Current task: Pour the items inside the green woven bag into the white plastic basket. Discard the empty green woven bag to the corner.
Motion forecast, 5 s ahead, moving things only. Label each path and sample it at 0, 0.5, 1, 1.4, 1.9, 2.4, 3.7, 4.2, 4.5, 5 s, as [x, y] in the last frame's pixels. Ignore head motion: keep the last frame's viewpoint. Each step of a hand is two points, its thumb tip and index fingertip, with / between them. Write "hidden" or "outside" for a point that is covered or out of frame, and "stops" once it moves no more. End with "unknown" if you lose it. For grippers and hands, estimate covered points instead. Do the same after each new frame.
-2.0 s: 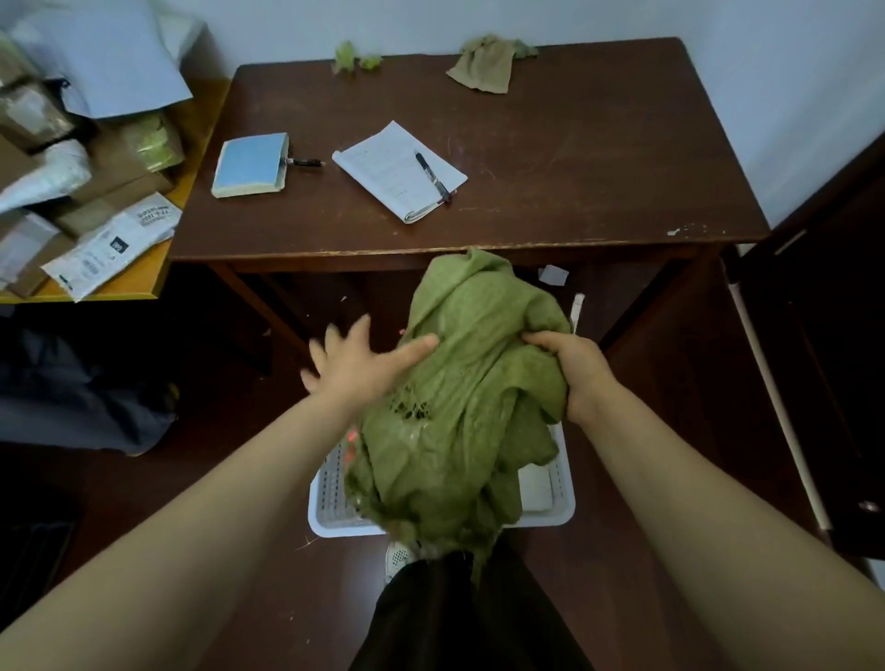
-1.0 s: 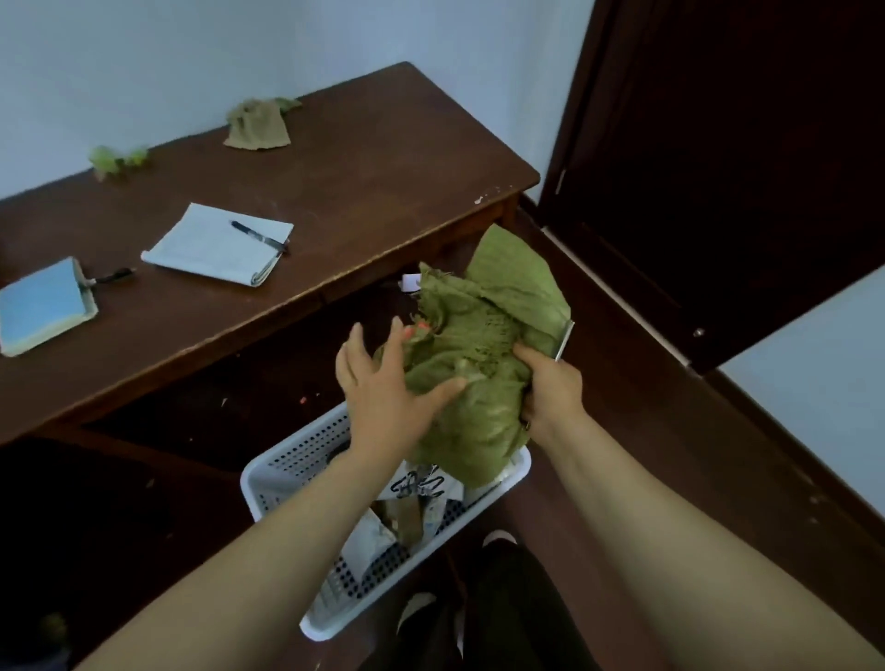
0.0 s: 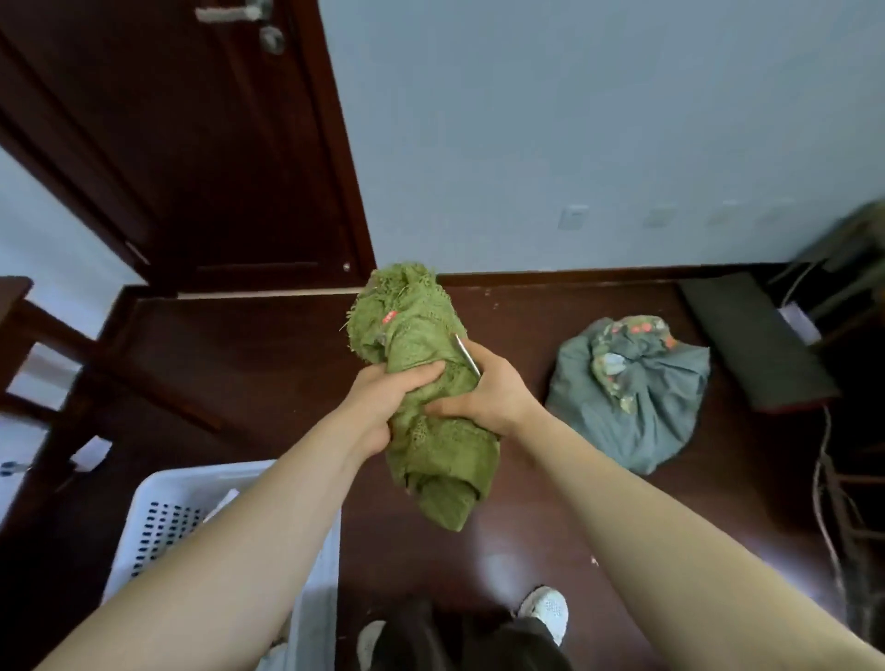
green woven bag: [426, 387] [728, 371] [844, 337] outside outside [879, 247] [788, 306] [789, 315] stops
slim metal utility knife: [469, 357] outside outside outside outside outside [805, 296] [821, 295] [819, 289] [781, 288]
left hand: [447, 370]/[442, 366] [864, 376]/[691, 309] outside outside outside outside [797, 304]/[794, 286] [784, 304]/[788, 294] [793, 297]/[784, 293] [753, 306]/[738, 305]
right hand: [420, 413]/[441, 343] [825, 379]/[812, 377] outside outside outside outside [806, 301]/[805, 306] [822, 302]/[821, 305] [822, 291]/[820, 297] [785, 297]/[785, 300]

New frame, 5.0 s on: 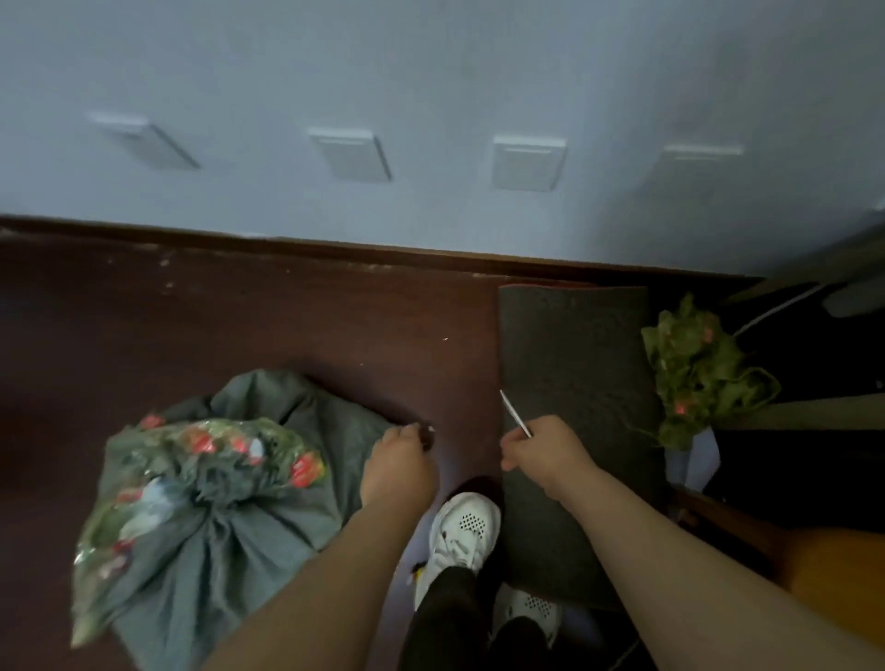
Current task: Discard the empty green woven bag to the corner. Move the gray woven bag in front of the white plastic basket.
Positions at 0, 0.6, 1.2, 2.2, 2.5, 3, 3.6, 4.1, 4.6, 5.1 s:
gray woven bag: [214, 512] [214, 512] [214, 512] outside outside outside outside outside outside outside
slim metal utility knife: [517, 416] [275, 490] [213, 467] outside outside hidden outside outside outside outside
left hand: [423, 451]/[418, 427] [165, 610]/[143, 588] [192, 544]/[149, 512] outside unknown
right hand: [510, 446]/[502, 458] [266, 532]/[266, 541] [200, 520]/[214, 439] outside outside unknown

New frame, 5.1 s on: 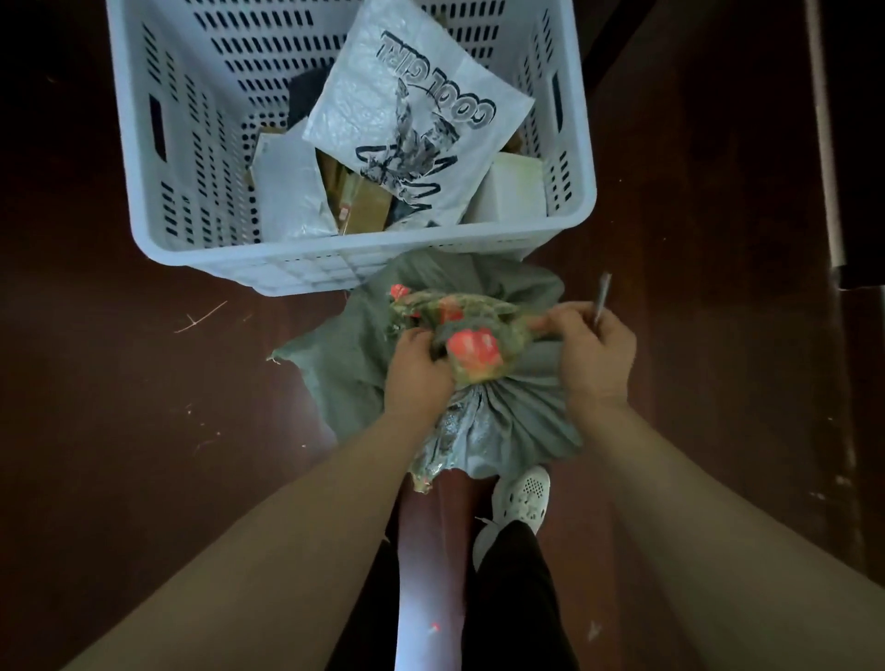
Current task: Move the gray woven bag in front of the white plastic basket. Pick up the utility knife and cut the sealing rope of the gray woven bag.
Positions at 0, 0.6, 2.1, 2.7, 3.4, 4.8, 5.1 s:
gray woven bag: [456, 374] [478, 377] [476, 393] [479, 380] [478, 383] [490, 395] [489, 393]
slim metal utility knife: [602, 302] [487, 346] [500, 275] [508, 265] [505, 268] [526, 311] [535, 288]
left hand: [458, 344]/[453, 336] [439, 357]/[467, 383] [444, 271]/[438, 273] [445, 289]/[438, 246] [452, 299]/[441, 248] [433, 279]/[419, 242] [457, 314]/[493, 274]
right hand: [554, 316]/[549, 315] [463, 377]/[472, 354] [491, 278]/[477, 271] [514, 271]/[502, 280] [511, 265]/[507, 292] [490, 348]/[531, 337] [487, 324]/[530, 324]

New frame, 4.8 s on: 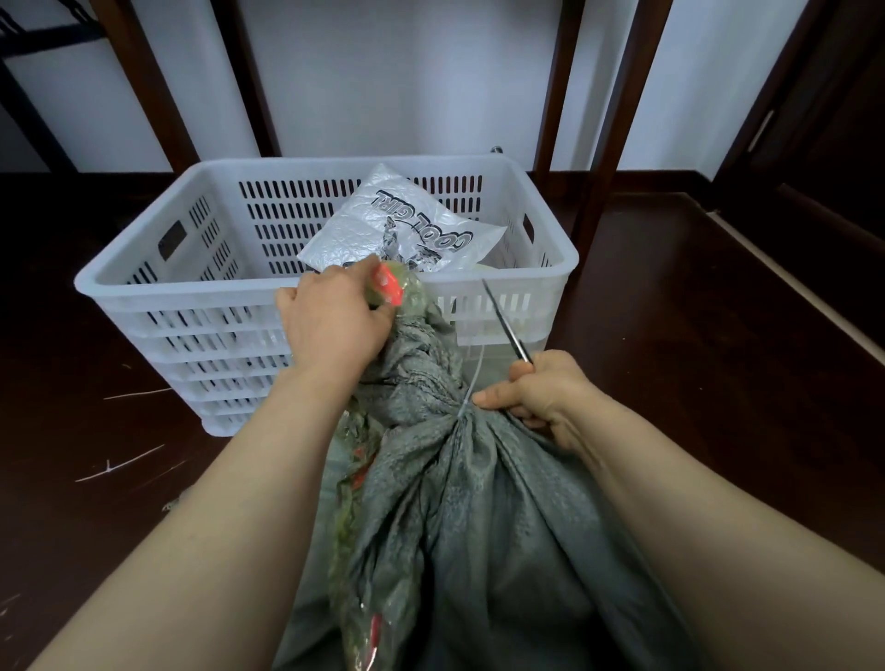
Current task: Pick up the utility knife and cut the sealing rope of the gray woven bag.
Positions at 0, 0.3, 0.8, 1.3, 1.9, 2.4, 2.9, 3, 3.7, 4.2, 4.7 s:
gray woven bag: [477, 498] [468, 471] [470, 484] [472, 502] [485, 501] [487, 492] [492, 499] [493, 500] [485, 501] [470, 495] [462, 500]
slim metal utility knife: [510, 332] [507, 264] [522, 246] [485, 304] [522, 293] [508, 325] [521, 330] [519, 329] [517, 326] [527, 302] [515, 304]
left hand: [385, 293]/[369, 248] [412, 326]/[454, 263] [454, 433]/[461, 315] [474, 401]/[436, 348] [469, 383]/[450, 365] [471, 362]/[447, 356] [472, 367]/[455, 353] [473, 368]/[454, 356] [476, 429]/[463, 329] [370, 346]/[407, 271] [391, 462]/[401, 345]
right hand: [469, 409]/[525, 373] [457, 349]/[512, 320] [469, 331]/[521, 306] [431, 372]/[470, 358] [489, 374]/[531, 339] [514, 306]/[485, 333] [520, 334]/[515, 352] [483, 350]/[509, 366] [501, 373]/[500, 357] [490, 365]/[505, 343] [484, 363]/[497, 347]

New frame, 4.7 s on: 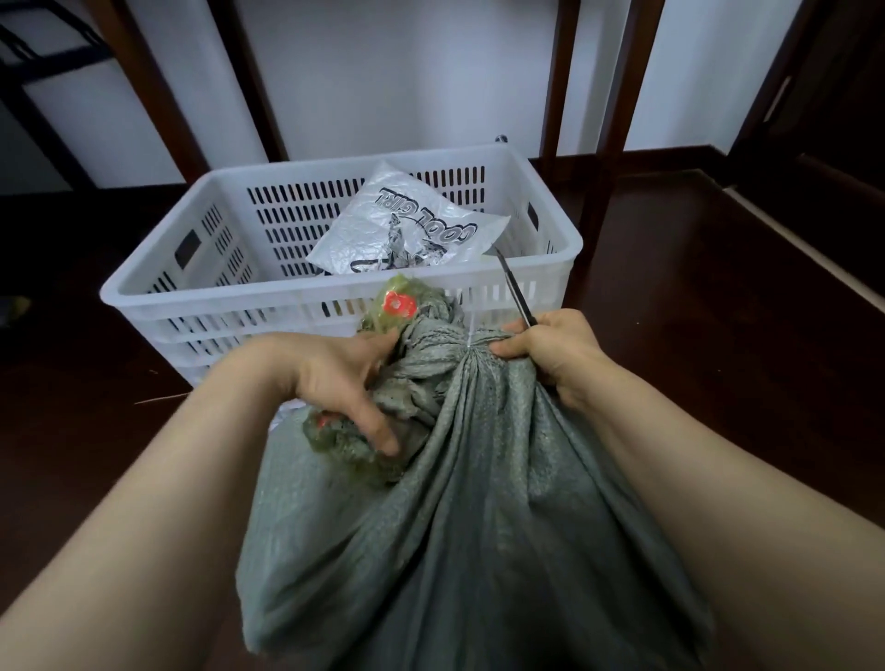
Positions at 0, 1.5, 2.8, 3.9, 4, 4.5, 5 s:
gray woven bag: [470, 487] [495, 484] [475, 487] [469, 487] [468, 489] stops
slim metal utility knife: [516, 293] [524, 335] [483, 358] [474, 358] [470, 357] [464, 361] [465, 368]
left hand: [398, 452]/[406, 339] [456, 355]/[444, 344] [424, 359]/[426, 352] [436, 365]/[427, 365] [435, 366]/[426, 368] [429, 365]/[424, 365] [424, 370]/[419, 371]
right hand: [488, 353]/[500, 336] [505, 318]/[493, 339] [503, 385]/[504, 389] [484, 382]/[488, 393] [478, 378]/[481, 389] [479, 388]/[480, 398] [478, 391]/[484, 405]

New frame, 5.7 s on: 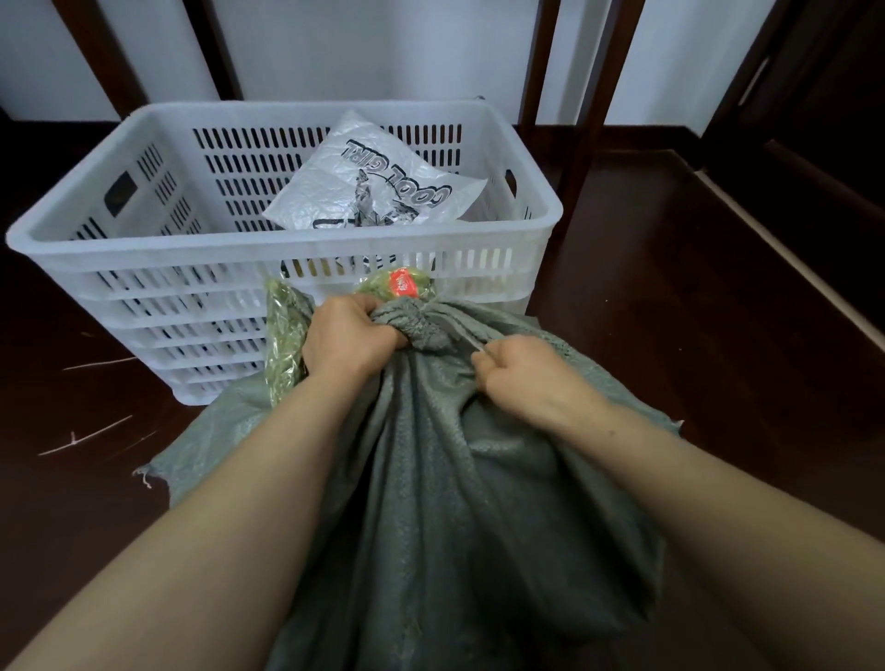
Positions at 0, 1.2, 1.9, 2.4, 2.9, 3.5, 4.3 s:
gray woven bag: [436, 468] [455, 454] [447, 455] [445, 461] [447, 463] [447, 459] [439, 452]
slim metal utility knife: [470, 340] [523, 288] [462, 264] [457, 308] [459, 309] [459, 313] [452, 313]
left hand: [401, 332]/[395, 329] [449, 337]/[432, 300] [445, 331]/[429, 306] [448, 337]/[420, 299] [449, 335]/[429, 308] [449, 338]/[431, 313] [442, 331]/[409, 304]
right hand: [475, 353]/[487, 389] [479, 268]/[493, 296] [465, 283]/[460, 318] [470, 318]/[474, 353] [468, 317]/[476, 348] [465, 319]/[477, 346] [458, 322]/[467, 355]

